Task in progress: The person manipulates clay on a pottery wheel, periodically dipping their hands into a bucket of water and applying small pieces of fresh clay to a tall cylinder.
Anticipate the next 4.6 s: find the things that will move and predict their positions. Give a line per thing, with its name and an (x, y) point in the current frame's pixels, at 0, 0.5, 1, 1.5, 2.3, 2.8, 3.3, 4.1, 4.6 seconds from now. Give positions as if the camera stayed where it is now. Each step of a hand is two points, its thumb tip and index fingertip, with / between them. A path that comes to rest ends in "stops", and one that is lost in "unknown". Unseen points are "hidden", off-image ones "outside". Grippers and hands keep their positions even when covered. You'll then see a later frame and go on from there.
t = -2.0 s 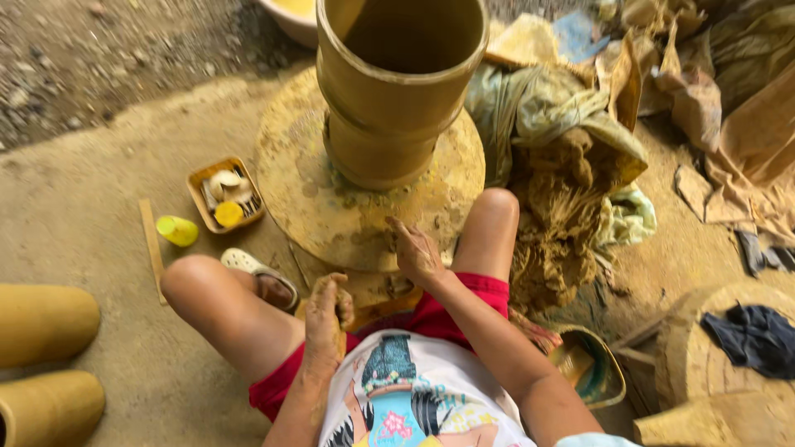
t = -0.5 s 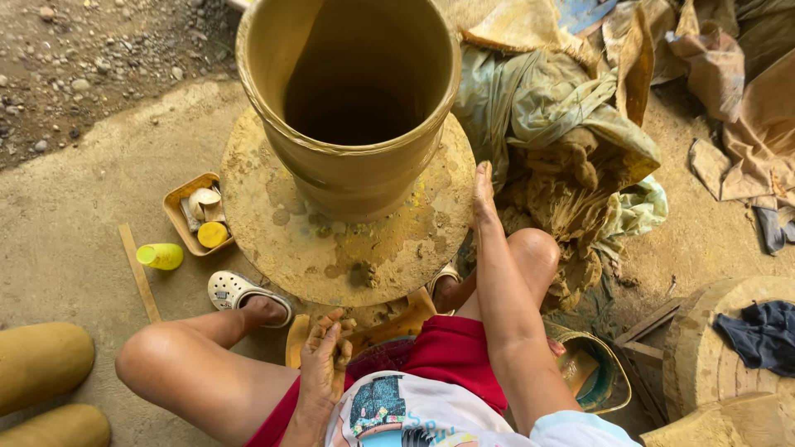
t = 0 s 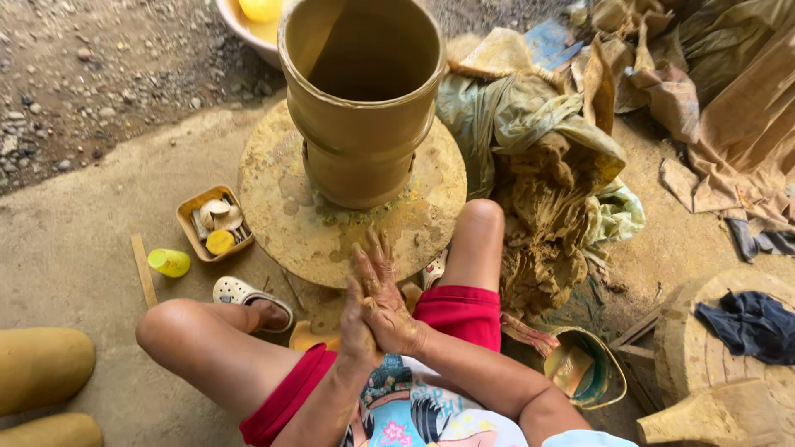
lump of wet clay: (361, 261) (361, 261) (361, 261) (361, 261) (361, 261) (361, 261) (370, 253) (380, 272) (381, 275)
small clay ball: (357, 309) (382, 329) (391, 341) (400, 352) (350, 318) (289, 234) (294, 231) stops
left hand: (349, 281)/(360, 254) (351, 319)/(342, 231) (362, 339)/(353, 236) (376, 348)/(370, 247) (325, 299)/(355, 298) (317, 239)/(284, 208) (335, 264)/(334, 255) (377, 291)/(369, 262) (380, 298)/(371, 273)
right hand: (357, 298)/(364, 247) (386, 304)/(388, 244) (405, 306)/(407, 248) (429, 290)/(441, 238) (399, 254)/(412, 210) (364, 283)/(368, 244) (363, 266)/(367, 242) (390, 277)/(384, 255) (389, 279)/(388, 258)

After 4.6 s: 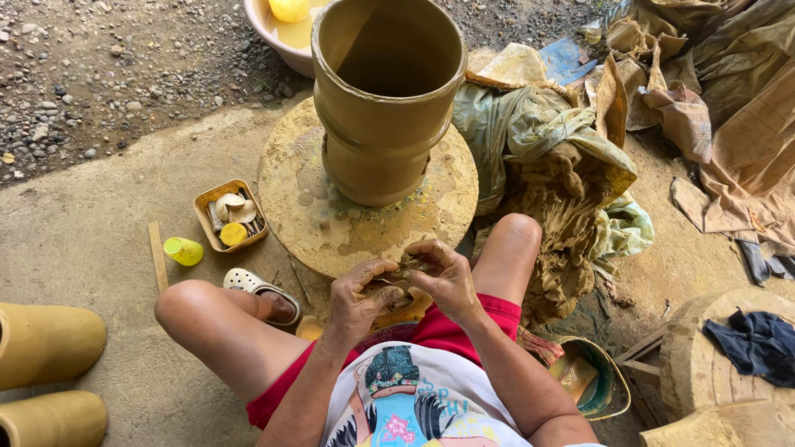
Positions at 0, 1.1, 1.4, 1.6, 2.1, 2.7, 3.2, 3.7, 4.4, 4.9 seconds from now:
lump of wet clay: (404, 269) (372, 257) (372, 257) (372, 257) (372, 257) (372, 257) (372, 257) (372, 257) (383, 253) (401, 266)
small clay ball: hidden (353, 263) hidden hidden hidden hidden (407, 273) (299, 236) (315, 236) (315, 236)
left hand: (401, 291)/(394, 267) (355, 264)/(356, 247) (374, 257)/(392, 228) (389, 275)/(391, 217) (400, 289)/(393, 211) (393, 290)/(392, 212) (371, 271)/(413, 256) (317, 234)/(284, 211) (369, 262)/(363, 244) (393, 279)/(389, 258)
right hand: (409, 275)/(409, 254) (392, 241)/(391, 216) (392, 278)/(393, 223) (431, 263)/(427, 212) (460, 306)/(460, 235) (467, 319)/(465, 242) (425, 273)/(446, 215) (393, 269)/(390, 238) (394, 260)/(390, 249) (400, 264)/(397, 257)

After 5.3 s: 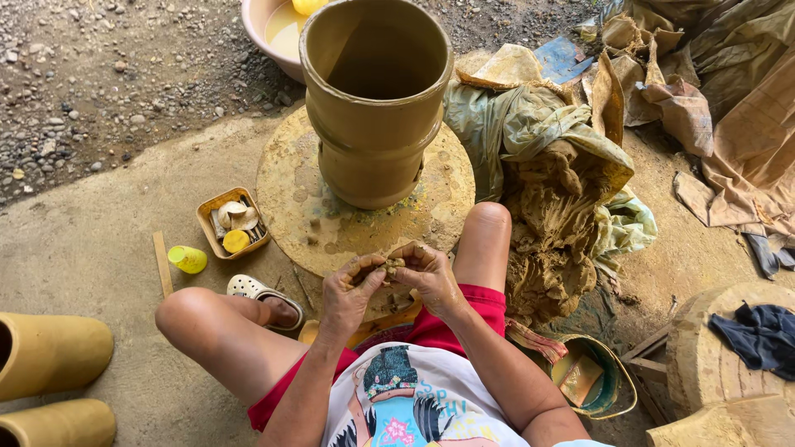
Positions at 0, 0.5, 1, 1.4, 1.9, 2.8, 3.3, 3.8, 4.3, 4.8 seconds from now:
lump of wet clay: (391, 267) (395, 262) (408, 250) (401, 252) hidden hidden hidden (394, 259) stops
small clay ball: hidden hidden (359, 275) (354, 287) hidden hidden (413, 285) (364, 295) (287, 234) (297, 229)
left hand: (382, 275)/(382, 261) (388, 277)/(378, 259) (369, 277)/(371, 268) (352, 277)/(354, 264) (354, 271)/(376, 232) (385, 283)/(384, 223) (383, 290)/(390, 223) (354, 275)/(370, 278) (285, 220)/(289, 229) (346, 259)/(346, 252)
right hand: (395, 270)/(391, 258) (405, 260)/(403, 253) (409, 251)/(408, 239) (398, 257)/(400, 240) (380, 296)/(379, 242) (427, 303)/(421, 245) (439, 285)/(428, 231) (437, 243)/(446, 206) (401, 275)/(398, 244) (395, 264)/(394, 244)

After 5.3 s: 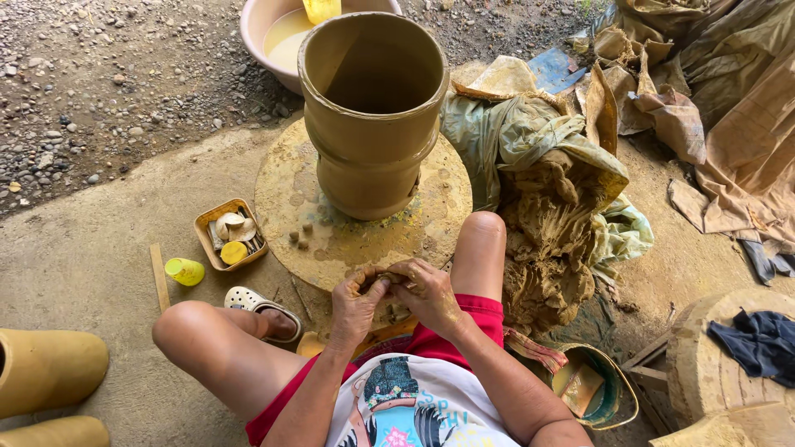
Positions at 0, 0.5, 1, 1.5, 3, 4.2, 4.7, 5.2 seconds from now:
lump of wet clay: (386, 279) (395, 282) (397, 285) (411, 257) (423, 249) hidden hidden (385, 261)
left hand: (385, 282)/(386, 271) (393, 297)/(388, 272) (387, 290)/(388, 279) (354, 278)/(354, 268) (361, 274)/(359, 263) (370, 283)/(376, 240) (385, 292)/(379, 224) (398, 291)/(407, 234)
right hand: (396, 288)/(392, 268) (402, 287)/(397, 270) (400, 290)/(394, 276) (410, 265)/(406, 247) (419, 247)/(421, 236) (411, 285)/(403, 236) unknown

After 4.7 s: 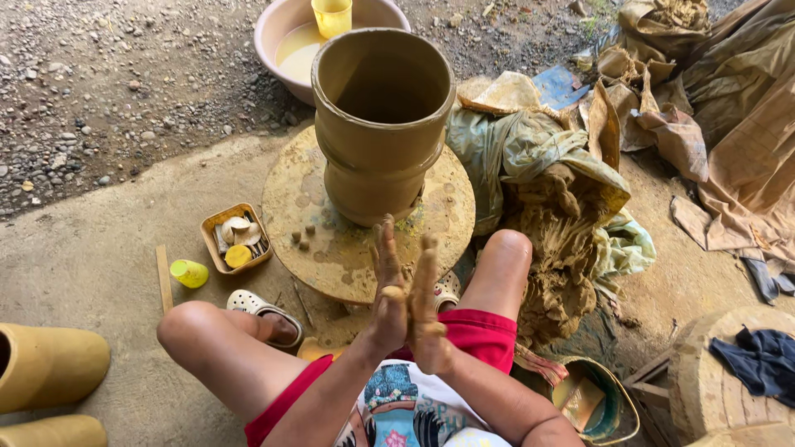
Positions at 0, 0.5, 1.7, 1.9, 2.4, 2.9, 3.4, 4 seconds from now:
lump of wet clay: hidden (388, 267) (388, 267) (394, 271) (391, 275) (388, 277) (410, 291) (398, 300)
left hand: (389, 296)/(383, 229) (401, 295)/(411, 240) (332, 265)/(306, 247) (335, 260)/(297, 255) (394, 281)/(392, 265) (381, 279)/(385, 267) (412, 302)/(408, 284) (393, 304)/(393, 292)

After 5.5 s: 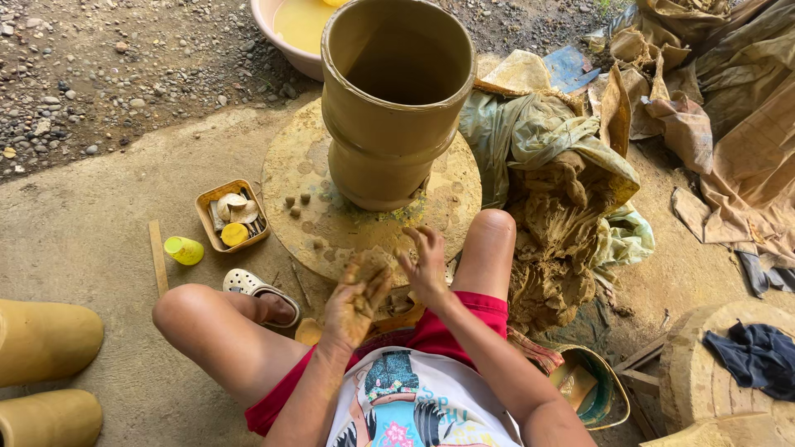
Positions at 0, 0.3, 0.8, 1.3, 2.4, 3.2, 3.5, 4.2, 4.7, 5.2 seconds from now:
lump of wet clay: (393, 258) hidden hidden hidden hidden (403, 259) (409, 258) (393, 278) (394, 278) (381, 278)
small clay ball: (368, 288) (379, 290) (405, 295) (446, 303) hidden (318, 250) (316, 251) (322, 251) stops
left hand: (360, 282)/(362, 258) (364, 266)/(403, 236) (407, 247)/(408, 216) (425, 318)/(434, 242) (394, 290)/(397, 218) (333, 252)/(308, 232) (331, 259)/(298, 238) (391, 287)/(388, 268) (393, 290)/(391, 270) (373, 286)/(380, 267)
right hand: (396, 251)/(405, 230) (391, 284)/(396, 233) (444, 295)/(427, 236) (479, 294)/(466, 233) (449, 313)/(448, 245) (406, 273)/(404, 247) (418, 269)/(406, 250) (399, 287)/(396, 267) (399, 281)/(396, 273) (459, 266)/(450, 262)

